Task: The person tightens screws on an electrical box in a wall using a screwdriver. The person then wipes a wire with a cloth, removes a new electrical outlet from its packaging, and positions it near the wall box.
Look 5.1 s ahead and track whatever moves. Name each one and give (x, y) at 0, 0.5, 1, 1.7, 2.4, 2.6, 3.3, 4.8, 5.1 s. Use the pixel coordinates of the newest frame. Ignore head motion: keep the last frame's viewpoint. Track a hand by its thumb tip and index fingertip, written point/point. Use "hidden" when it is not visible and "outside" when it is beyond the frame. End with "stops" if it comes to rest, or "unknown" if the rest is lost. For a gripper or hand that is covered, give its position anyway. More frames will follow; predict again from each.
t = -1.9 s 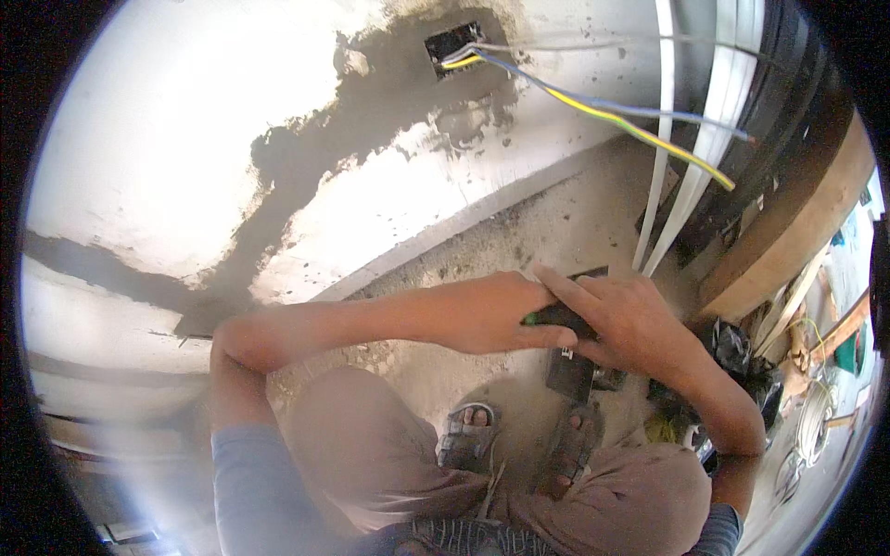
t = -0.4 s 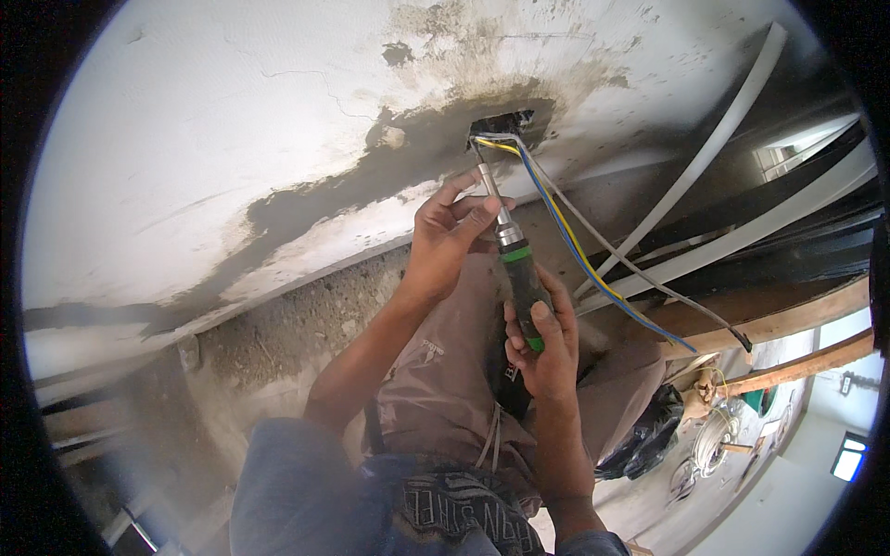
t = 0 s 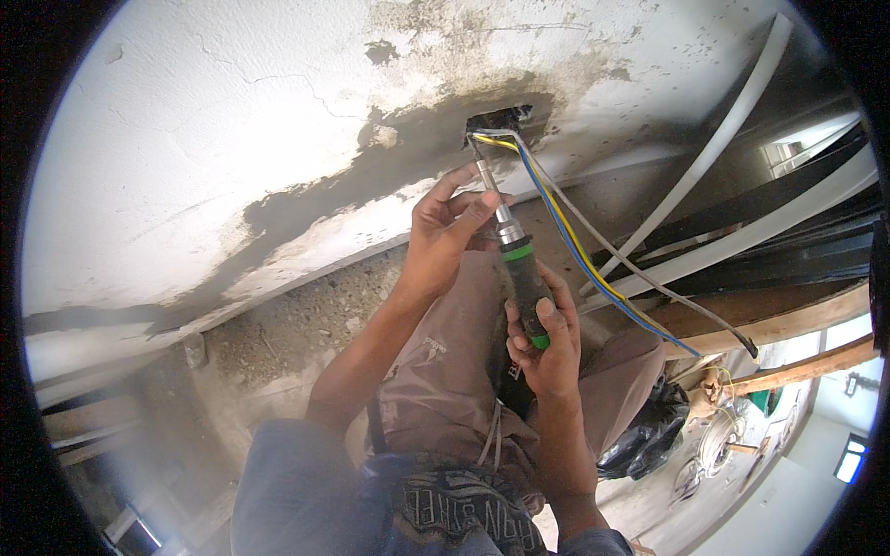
left hand: (493, 199)/(485, 170) (492, 198)/(486, 170) (494, 196)/(485, 169) (493, 199)/(488, 173) (490, 191)/(486, 171) (487, 187)/(489, 171) (495, 181)/(511, 206) (490, 153)/(505, 181) (485, 148)/(501, 179)
right hand: (542, 300)/(536, 266) (541, 300)/(532, 267) (539, 299)/(536, 266) (541, 303)/(534, 272) (526, 303)/(539, 268) (530, 302)/(526, 279) (552, 299)/(515, 299) (518, 291)/(532, 258) (517, 313)/(513, 274)

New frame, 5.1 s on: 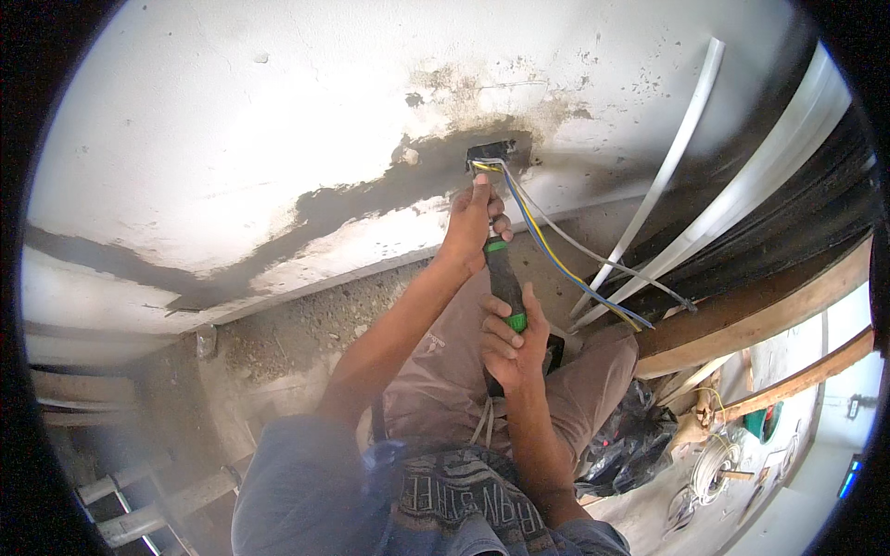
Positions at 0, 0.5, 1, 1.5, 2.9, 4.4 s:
green and black screwdriver: (496, 254) (500, 253) (495, 253) (503, 250) (509, 402) (517, 440)
left hand: (482, 172)/(493, 197) (487, 171)/(495, 189) (486, 175)/(499, 193) (485, 173)/(498, 193) (467, 222)/(458, 160) (465, 394)/(479, 386)
right hand: (501, 298)/(501, 273) (535, 285)/(507, 274) (502, 288)/(498, 268) (504, 282)/(516, 260) (500, 417)/(493, 395) (517, 452)/(509, 416)

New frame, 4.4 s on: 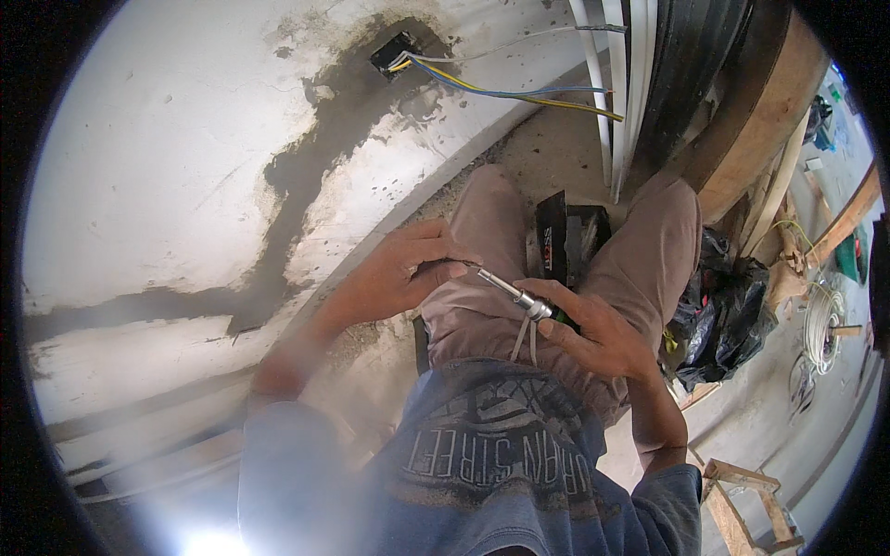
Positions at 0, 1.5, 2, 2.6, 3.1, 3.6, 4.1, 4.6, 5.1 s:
green and black screwdriver: (545, 313) (521, 196) (489, 107) (494, 102) (494, 100) (495, 107) (484, 92) (485, 98) (489, 89)
left hand: (459, 272)/(474, 259) (466, 134)/(479, 135) (439, 78)/(442, 67) (443, 68)/(437, 56) (460, 76)/(467, 67) (493, 65)/(500, 78) (433, 76)/(449, 67) (478, 80)/(484, 77) (474, 52)/(494, 68)
right hand: (547, 326)/(527, 287) (536, 228)/(544, 199) (499, 128)/(507, 111) (533, 105)/(507, 108) (525, 105)/(501, 105) (512, 118)/(517, 100) (504, 121)/(510, 92) (496, 122)/(494, 88) (501, 116)/(511, 85)

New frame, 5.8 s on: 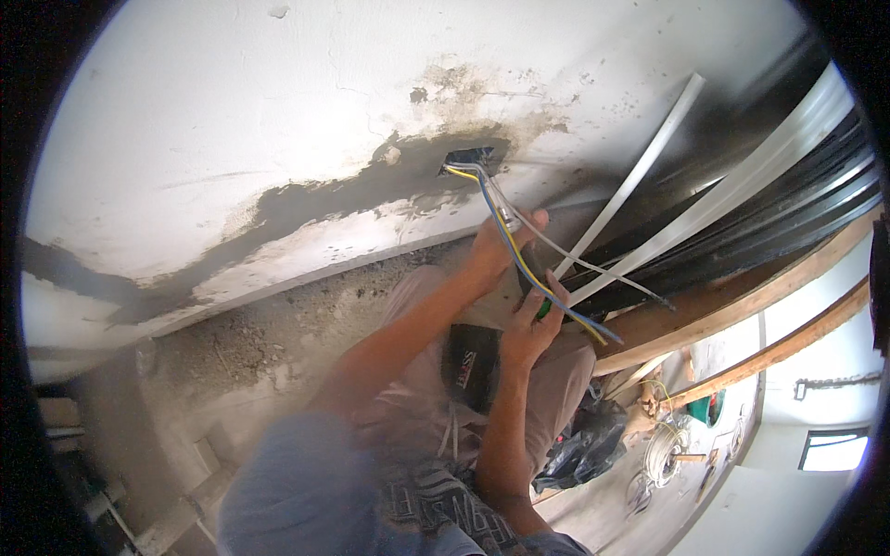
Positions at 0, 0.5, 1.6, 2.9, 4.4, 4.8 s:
left hand: (545, 222)/(533, 233) (526, 229)/(534, 225) (541, 197)/(529, 217) (534, 247)/(531, 230) stops
right hand: (543, 288)/(552, 276) (549, 293)/(529, 288) (534, 292)/(540, 273) (541, 298)/(542, 286) (548, 297)/(557, 281) (561, 294)/(563, 279)

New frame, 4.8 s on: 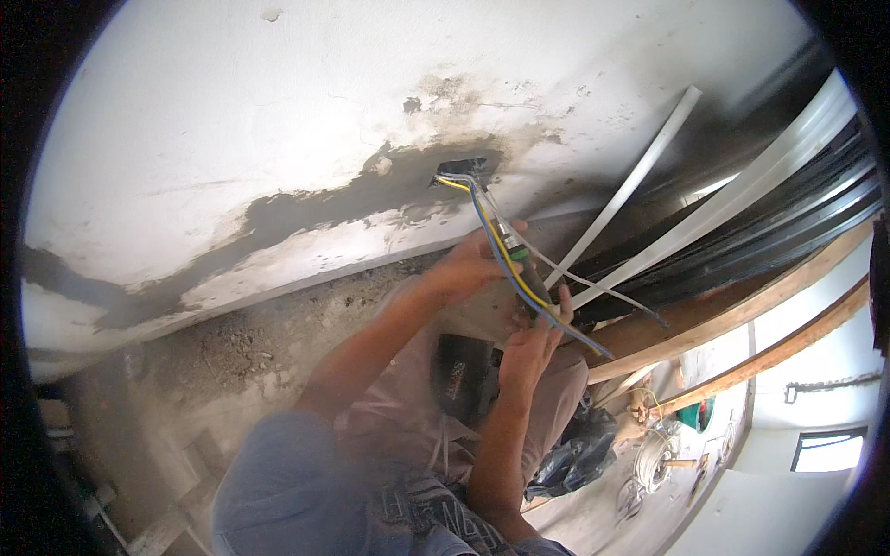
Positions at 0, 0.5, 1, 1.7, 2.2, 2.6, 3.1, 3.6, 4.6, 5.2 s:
green and black screwdriver: (517, 257) (517, 260) (521, 261) (515, 256) (552, 370) (521, 387) (512, 404) (467, 278) (466, 266) (468, 260)
left hand: (526, 264)/(529, 232) (527, 264)/(530, 236) (485, 205)/(495, 194) (482, 177)/(492, 179) (486, 167)/(496, 169) (468, 162)/(481, 171) (470, 162)/(476, 172) (472, 167)/(483, 177) (474, 166)/(487, 177) (477, 164)/(481, 168)
right hand: (553, 307)/(555, 292) (539, 310)/(547, 295) (548, 306)/(565, 291) (546, 305)/(549, 299) (550, 405)/(571, 387) (530, 415)/(535, 405) (519, 426)/(510, 399) (469, 321)/(477, 284) (471, 301)/(478, 266) (479, 295)/(474, 272)

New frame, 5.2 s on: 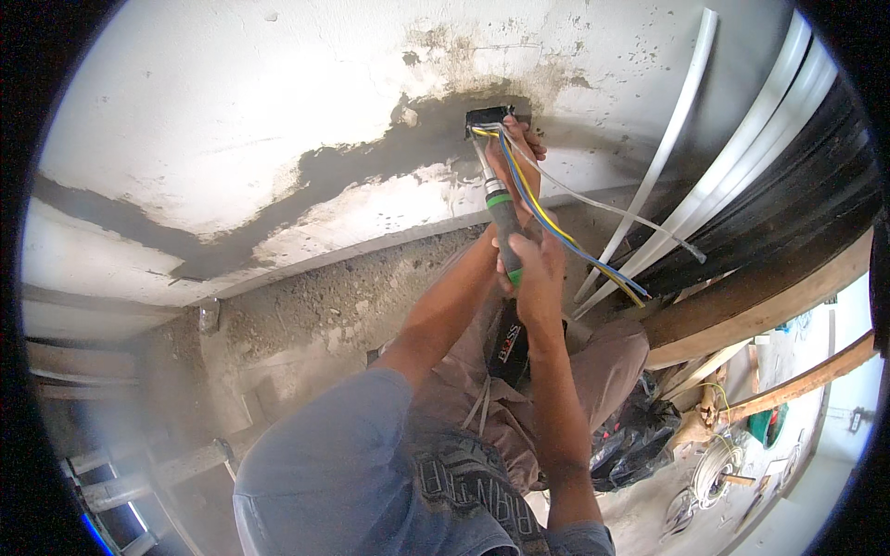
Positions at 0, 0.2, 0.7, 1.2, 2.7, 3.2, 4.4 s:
left hand: (512, 118)/(520, 123) (500, 118)/(521, 129) (509, 123)/(531, 135) (510, 125)/(531, 135) (508, 127)/(523, 132) (520, 129)/(533, 139) (511, 182)/(509, 212)
right hand: (510, 239)/(510, 219) (521, 238)/(512, 215) (542, 242)/(523, 220) (506, 248)/(512, 222) (529, 233)/(516, 212) (519, 248)/(517, 228) (501, 257)/(518, 205)

